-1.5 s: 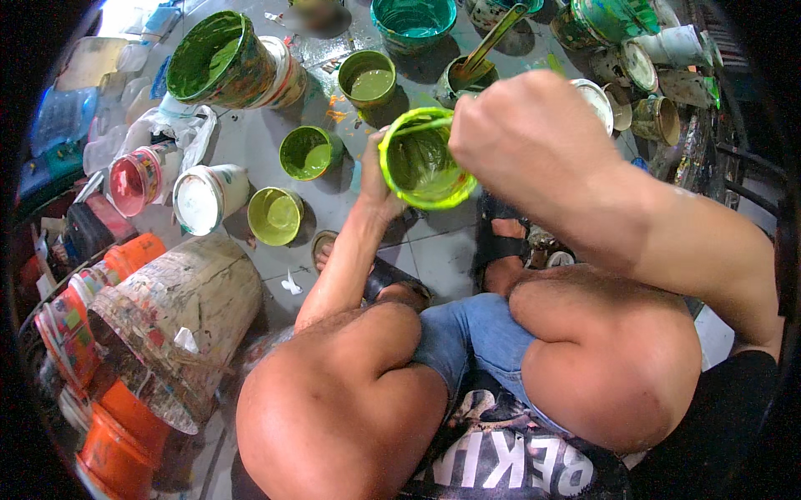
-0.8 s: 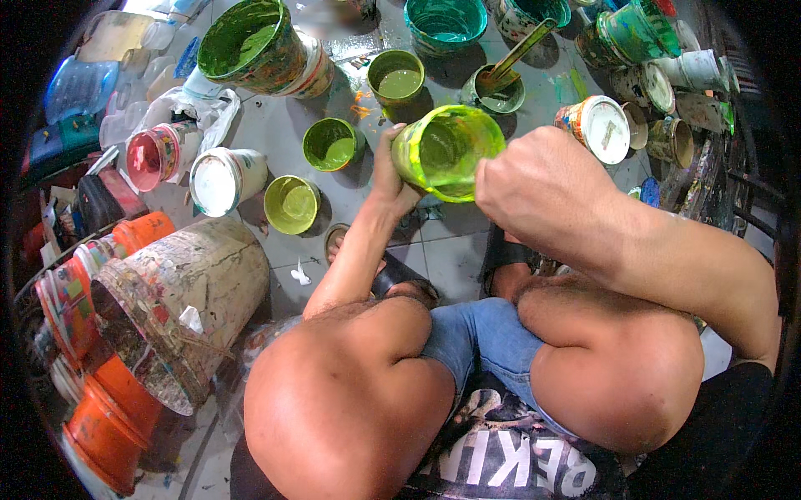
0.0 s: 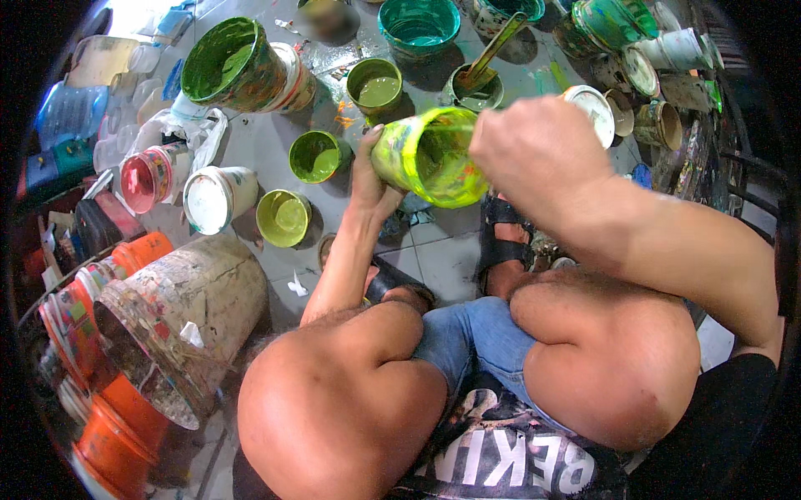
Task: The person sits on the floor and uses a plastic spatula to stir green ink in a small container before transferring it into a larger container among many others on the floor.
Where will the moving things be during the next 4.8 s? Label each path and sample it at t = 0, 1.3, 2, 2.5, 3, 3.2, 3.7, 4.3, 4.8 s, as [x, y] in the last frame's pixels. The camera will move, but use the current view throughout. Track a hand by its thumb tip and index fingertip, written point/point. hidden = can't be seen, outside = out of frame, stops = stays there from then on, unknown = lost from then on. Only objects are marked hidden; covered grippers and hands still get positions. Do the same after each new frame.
plastic jar smeared with lime-green ink: [432, 156] [417, 160] [209, 161] [114, 126] [169, 75] [184, 56] [202, 62] [265, 36] [281, 46]
green plastic spatula: [461, 129] [441, 161] [277, 86] [223, 13] outside outside [302, 33] [351, 90] [398, 87]
left hand: [372, 127]/[406, 119] [354, 124]/[387, 111] [101, 174]/[129, 127] unknown
right hand: [505, 151]/[515, 151] [507, 180]/[516, 165] [384, 90]/[384, 79] [366, 43]/[371, 27] [384, 37]/[389, 28] [349, 11]/[349, 4] [346, 53]/[353, 58] [368, 83]/[399, 123] [424, 101]/[451, 135]

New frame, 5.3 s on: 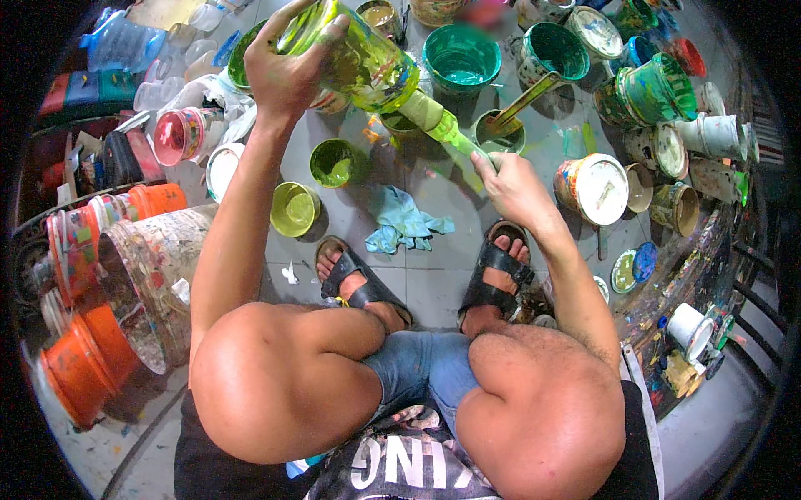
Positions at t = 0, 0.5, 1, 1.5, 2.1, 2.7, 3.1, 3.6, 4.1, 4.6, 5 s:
green plastic spatula: [443, 129] [425, 111] [432, 134] [437, 144] [450, 163] [461, 165] [448, 140] [449, 162] [469, 179] [437, 129] [433, 141]
left hand: [325, 13]/outside [330, 7]/outside [331, 8]/outside [346, 16]/outside [306, 16]/[290, 0] [297, 21]/[285, 6] [285, 25]/[278, 10] [273, 29]/[272, 16] [266, 32]/[270, 19] [256, 37]/[264, 22] [250, 42]/[261, 27]
right hand: [473, 158]/[491, 181] [467, 128]/[476, 128] [478, 186]/[460, 146] [480, 204]/[466, 161] [487, 231]/[479, 191] [510, 236]/[504, 191] [482, 193]/[471, 187] [481, 208]/[473, 210] [508, 227]/[496, 226] [453, 167]/[460, 160] [452, 184]/[459, 171]

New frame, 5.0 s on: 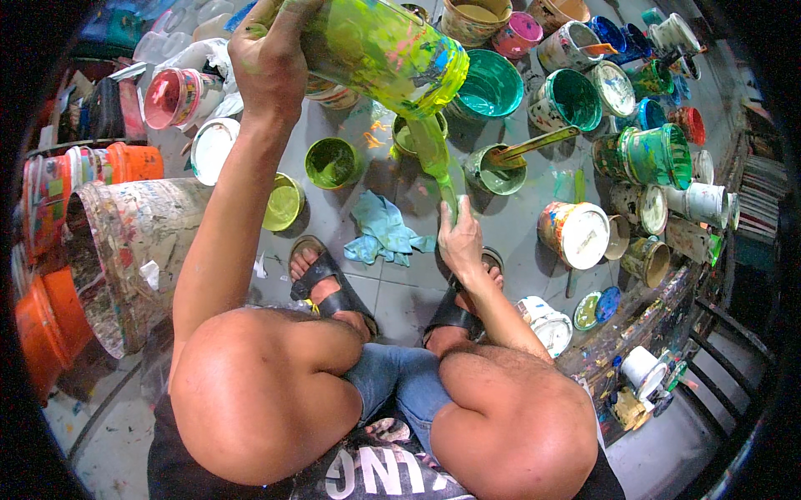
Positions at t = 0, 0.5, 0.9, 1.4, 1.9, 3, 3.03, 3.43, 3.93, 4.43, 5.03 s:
plastic jar smeared with lime-green ink: [384, 52] [376, 53] [370, 55] [373, 63] [330, 32] [377, 33] [378, 34] [391, 34] [374, 35] [370, 36] [367, 36]
green plastic spatula: [434, 159] [458, 203] [497, 190] [490, 168] [515, 50] [437, 105] [432, 104] [419, 126] [440, 148] [434, 146] [429, 153]
left hand: [292, 12]/outside [284, 12]/outside [284, 9]/outside [292, 1]/outside outside outside outside outside outside outside outside
right hand: [445, 205]/[454, 193] [472, 253]/[479, 252] [510, 252]/[511, 251] [527, 234]/[534, 217] [569, 113]/[553, 58] [467, 143]/[459, 133] [462, 144]/[452, 137] [454, 160]/[428, 166] [478, 194]/[466, 192] [457, 196]/[462, 174] [451, 214]/[453, 182]

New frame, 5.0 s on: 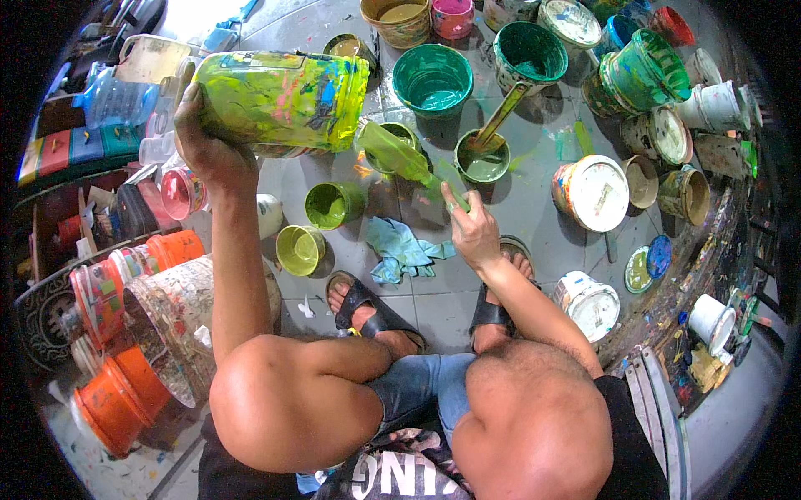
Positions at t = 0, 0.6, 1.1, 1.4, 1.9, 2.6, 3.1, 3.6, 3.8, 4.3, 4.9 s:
plastic jar smeared with lime-green ink: [283, 101] [289, 105] [283, 106] [280, 110] [226, 99] [233, 98] [251, 83] [263, 95] [273, 85] [272, 87] [305, 108]
green plastic spatula: [412, 165] [446, 206] [464, 200] [494, 169] [356, 111] [280, 78] [310, 47] [348, 56] [352, 52] [368, 75] [354, 169]
left hand: [186, 96]/[194, 66] [194, 100]/[202, 71] [187, 103]/[205, 73] [187, 101]/[208, 75] [177, 91]/[204, 70] [193, 65]/[233, 41] [206, 61]/[247, 42] [212, 61]/[249, 45] [212, 56]/[247, 36] [191, 67]/[224, 41] [234, 54]/[273, 31]
right hand: [456, 214]/[443, 184] [488, 260]/[480, 231] [516, 262]/[512, 225] [548, 226]/[547, 200] [501, 183]/[466, 115] [364, 109]/[378, 102] [410, 85]/[435, 82] [433, 106]/[441, 107] [412, 87]/[417, 86] [416, 100]/[416, 97] [367, 192]/[395, 226]

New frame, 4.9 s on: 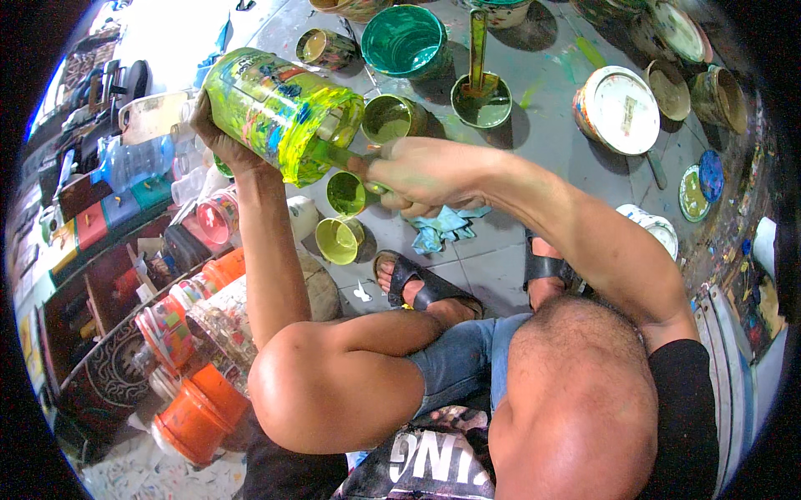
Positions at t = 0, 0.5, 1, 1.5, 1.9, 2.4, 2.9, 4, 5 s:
plastic jar smeared with lime-green ink: [283, 115] [284, 105] [260, 113] [275, 106] [267, 109] [264, 115] [260, 121] [240, 130] [242, 133]
green plastic spatula: [335, 156] [353, 153] [408, 143] [425, 129] [418, 129] [456, 150] [450, 164] [456, 162] [308, 111]
left hand: [198, 99]/[224, 64] [192, 104]/[212, 71] [185, 127]/[197, 99] [187, 131]/[198, 97] [179, 145]/[188, 116] [174, 145]/[186, 112] [177, 150]/[187, 119] [175, 153]/[185, 121] [163, 156]/[175, 118]
right hand: [356, 174]/[394, 199] [388, 159]/[413, 198] [467, 168]/[484, 189] [478, 157]/[470, 135] [473, 163]/[459, 134] [507, 192]/[497, 163] [519, 205]/[508, 177] [533, 199]/[532, 190] [381, 116]/[405, 107]

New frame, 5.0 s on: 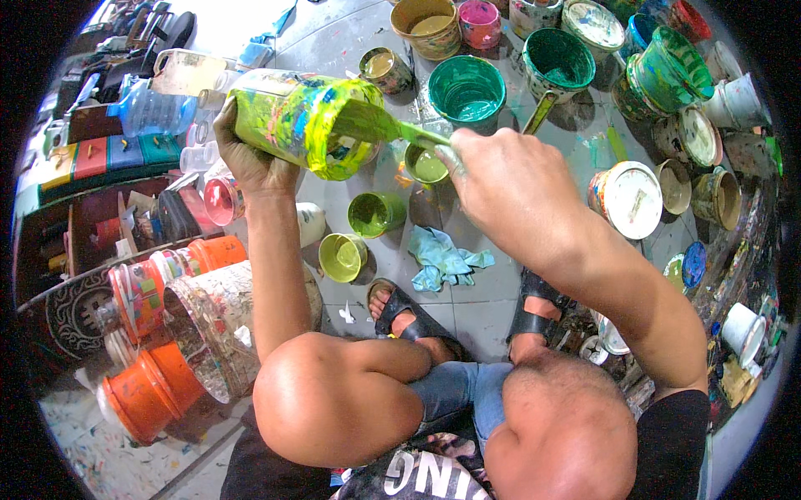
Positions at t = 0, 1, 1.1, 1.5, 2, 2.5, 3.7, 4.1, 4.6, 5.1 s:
plastic jar smeared with lime-green ink: [307, 122] [333, 111] [324, 106] [342, 101] [390, 104] [348, 125] [258, 98] [271, 120] [279, 125] [282, 126]
green plastic spatula: [392, 129] [381, 193] [375, 166] [450, 112] [451, 74] [440, 122] [457, 163] [444, 169] [459, 179] [487, 210]
left hand: [220, 111]/[246, 78] [249, 90]/[291, 54] [248, 91]/[287, 57] [265, 75]/[319, 63] [311, 81]/[351, 78] [264, 98]/[299, 71] [180, 126]/[194, 97] [189, 148]/[201, 118] [195, 151]/[207, 122] [194, 149]/[214, 116]
right hand: [459, 159]/[476, 158] [409, 201]/[436, 244] [434, 200]/[459, 244] [533, 149]/[553, 152] [527, 103]/[535, 94] [491, 156]/[482, 138] [494, 207]/[492, 221] [483, 202]/[487, 190] [488, 217]/[494, 197] [516, 259]/[523, 236]

